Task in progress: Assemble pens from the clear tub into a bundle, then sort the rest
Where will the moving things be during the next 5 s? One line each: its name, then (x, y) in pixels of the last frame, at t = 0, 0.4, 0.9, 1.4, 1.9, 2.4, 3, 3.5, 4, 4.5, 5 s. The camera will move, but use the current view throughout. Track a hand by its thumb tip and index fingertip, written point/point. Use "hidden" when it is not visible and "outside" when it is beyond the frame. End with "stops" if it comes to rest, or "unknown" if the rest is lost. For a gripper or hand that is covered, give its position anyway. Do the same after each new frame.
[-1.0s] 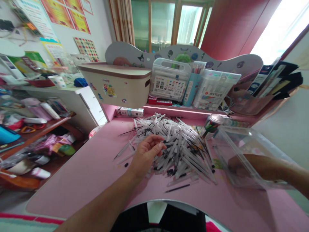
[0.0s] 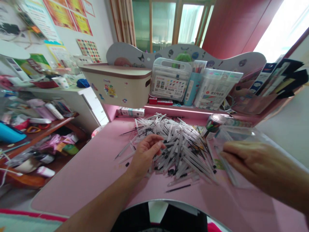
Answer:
translucent pen barrel: hidden hidden hidden hidden (170, 150) (167, 145) (167, 144) (169, 143) (168, 145) (177, 154) (169, 144)
black ink refill: (179, 188) (179, 188) (179, 188) (179, 188) (179, 188) (174, 190) (171, 191) (195, 158) (197, 159) (196, 165) hidden
left hand: (163, 143)/(162, 140) (162, 142)/(162, 140) (164, 150)/(169, 150) (170, 159)/(169, 156) (166, 154)/(165, 154) (160, 140)/(156, 138) (158, 141)/(160, 137) (160, 144)/(166, 142) (157, 142)/(165, 141) (167, 151)/(174, 151) (160, 141)/(161, 141)
right hand: (222, 152)/(229, 161) (179, 153)/(177, 156) (180, 153)/(180, 156) (177, 157)/(175, 160) (175, 156)/(172, 158) (176, 186)/(178, 190) (172, 191)/(172, 192) (190, 153)/(190, 150) (190, 156)/(189, 154) (188, 159)/(186, 157) (186, 152)/(191, 163)

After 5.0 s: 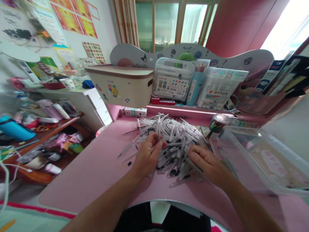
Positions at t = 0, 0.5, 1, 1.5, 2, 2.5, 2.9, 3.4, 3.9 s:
translucent pen barrel: (171, 144) (169, 144) (160, 144) (167, 144) (173, 145) stops
left hand: (162, 141)/(163, 141) (159, 140)/(161, 139) (157, 139)/(160, 133) (164, 143)/(168, 140) (171, 153)/(174, 153) (172, 154)/(173, 153) (172, 154)/(173, 154) stops
right hand: (188, 152)/(193, 163) (179, 159)/(173, 158) (166, 151)/(164, 153) (174, 149)/(171, 149) (183, 152)/(181, 151) stops

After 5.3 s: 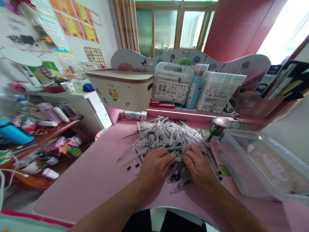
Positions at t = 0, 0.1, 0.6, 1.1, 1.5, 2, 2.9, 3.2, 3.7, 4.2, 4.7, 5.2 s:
translucent pen barrel: (174, 149) (174, 149) (172, 148) (155, 148) (160, 146) (164, 147) (167, 148) (167, 150) (167, 150) (167, 150) (172, 147) (209, 150)
left hand: (174, 160)/(176, 160) (173, 159)/(176, 158) (165, 148)/(168, 147) (155, 137)/(155, 140) (163, 141)/(160, 143) (161, 141)/(160, 143) (166, 144)/(164, 145) (167, 145)/(166, 147) (167, 147)/(165, 148) (168, 148)/(166, 149) (166, 146)/(168, 146) (160, 143)/(162, 143)
right hand: (184, 155)/(183, 162) (184, 158)/(182, 158) (189, 154)/(187, 146) (180, 161)/(180, 154) (182, 158)/(178, 155) (184, 155)/(181, 154) (183, 155)/(179, 158) (183, 157)/(181, 163) (184, 157)/(181, 165) (184, 157)/(181, 165) (190, 150)/(189, 149) unknown

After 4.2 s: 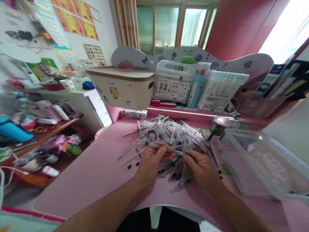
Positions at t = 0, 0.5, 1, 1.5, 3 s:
translucent pen barrel: (168, 149) (173, 146) (210, 149) (240, 152) hidden
left hand: (169, 146)/(166, 148) (167, 145)/(169, 145) (161, 142)/(163, 141) (161, 142)/(163, 143) (148, 131)/(147, 129)
right hand: (184, 156)/(182, 164) (191, 149)/(190, 148) unknown

